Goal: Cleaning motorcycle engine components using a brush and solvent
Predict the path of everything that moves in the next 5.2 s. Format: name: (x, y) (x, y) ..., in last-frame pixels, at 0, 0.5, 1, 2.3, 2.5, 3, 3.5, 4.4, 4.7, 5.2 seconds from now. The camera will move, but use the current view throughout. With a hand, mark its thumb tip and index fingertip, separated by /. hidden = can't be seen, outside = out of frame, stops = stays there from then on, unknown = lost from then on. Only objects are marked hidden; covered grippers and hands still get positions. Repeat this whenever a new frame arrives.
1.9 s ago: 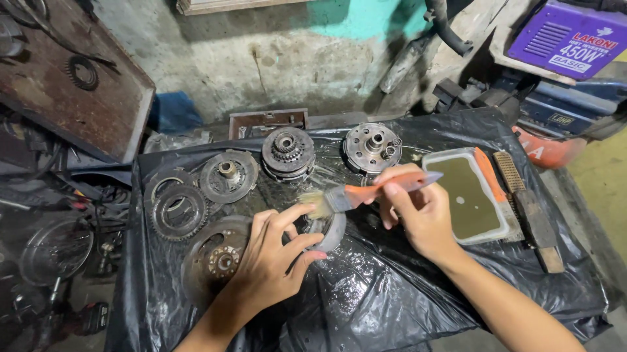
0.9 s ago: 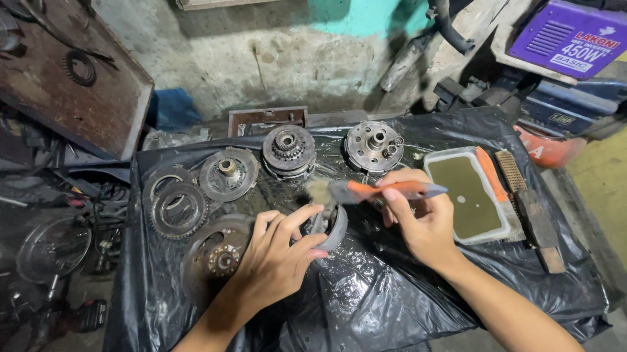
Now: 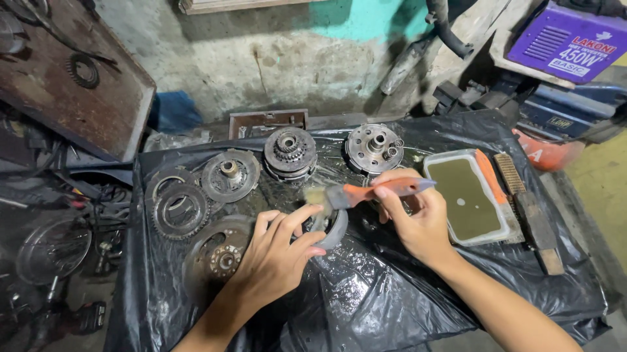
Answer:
orange-handled paintbrush: (366, 193) (367, 200) (371, 191) (382, 183) (384, 181) (364, 200) (368, 193) (367, 191) (365, 192) (357, 205)
right hand: (380, 188)/(376, 186) (384, 195)/(377, 194) (382, 193)/(378, 193) (400, 181)/(393, 177) (405, 178)/(396, 175) (378, 196)/(372, 193) (384, 194)/(379, 189) (381, 196)/(375, 187) (379, 196)/(374, 189) (366, 211)/(361, 202)

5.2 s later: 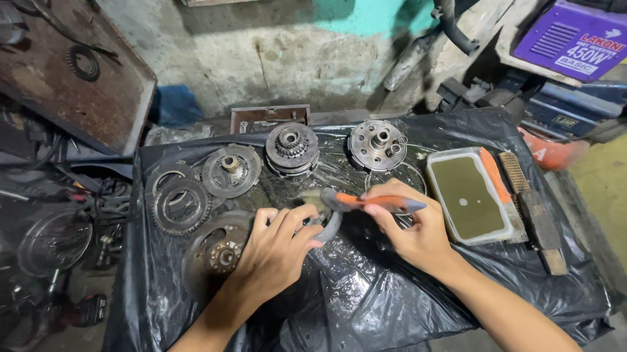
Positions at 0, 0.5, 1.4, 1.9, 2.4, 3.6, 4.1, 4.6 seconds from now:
orange-handled paintbrush: (361, 202) (358, 203) (359, 199) (368, 188) (370, 187) (375, 202) (379, 195) (374, 201)
gray metal clutch shoe assembly: (319, 215) (319, 217) (319, 216) (318, 216) (314, 220) (309, 203) (293, 189) (294, 189)
left hand: (321, 238)/(320, 230) (321, 237)/(318, 232) (319, 236)/(317, 229) (319, 239)/(315, 233) (319, 245)/(308, 237) (303, 218)/(303, 211) (282, 207)/(285, 199) (280, 207)/(285, 197)
right hand: (369, 208)/(365, 199) (370, 202)/(362, 198) (371, 198)/(363, 196) (378, 190)/(373, 189) (381, 188)/(377, 187) (395, 191)/(385, 193) (399, 189)/(389, 192) (390, 194)/(382, 197)

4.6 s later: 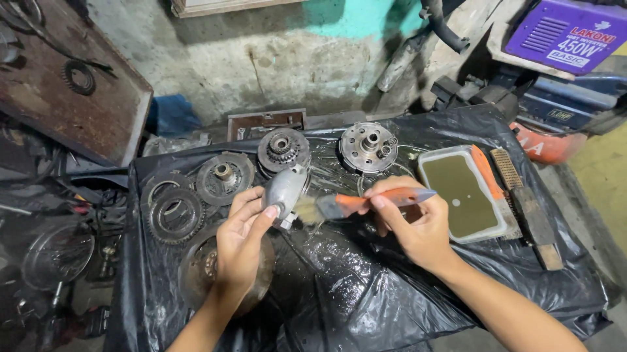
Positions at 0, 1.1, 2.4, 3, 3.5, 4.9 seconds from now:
orange-handled paintbrush: (362, 203) (377, 187) (370, 202) (364, 201) (359, 199) (360, 193)
gray metal clutch shoe assembly: (285, 195) (288, 195) (304, 216) (310, 223) stops
left hand: (271, 212)/(276, 203) (275, 213)/(279, 205) (302, 233)/(302, 225) (309, 245)/(300, 241) (309, 234)/(298, 217) (304, 234)/(297, 218)
right hand: (376, 196)/(369, 199) (400, 174)/(392, 179) (386, 185)/(379, 194) (382, 180)/(374, 191) (376, 183)/(368, 186) (378, 175)/(371, 183)

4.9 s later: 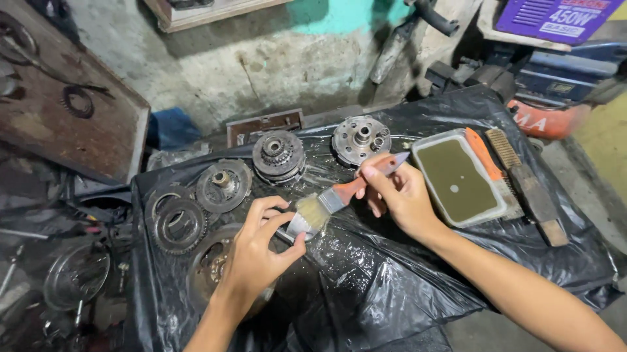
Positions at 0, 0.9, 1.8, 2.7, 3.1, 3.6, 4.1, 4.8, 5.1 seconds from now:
orange-handled paintbrush: (352, 188) (365, 175) (355, 183) (355, 175) (360, 168) (354, 169) (359, 171) (364, 186) (363, 184)
right hand: (368, 169)/(362, 177) (381, 159)/(375, 163) (371, 162)/(367, 167) (368, 157)/(363, 165) (371, 153)/(366, 155) (365, 158)/(361, 160) (369, 157)/(364, 161) (368, 164)/(364, 170) (366, 165)/(360, 170)

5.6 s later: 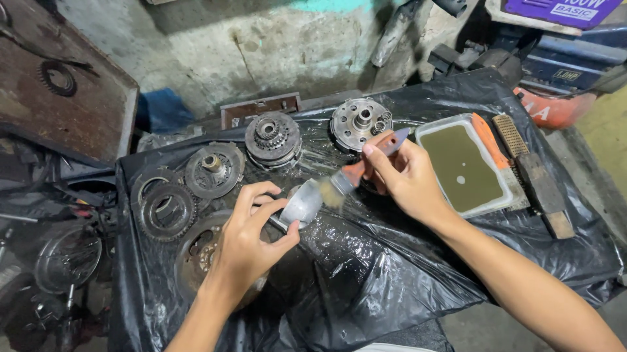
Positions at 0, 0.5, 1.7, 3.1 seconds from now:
orange-handled paintbrush: (362, 168) (351, 202) (345, 199) (345, 194)
right hand: (367, 148)/(360, 154) (349, 185)/(353, 195) (351, 185)/(353, 197) (351, 177)/(352, 185)

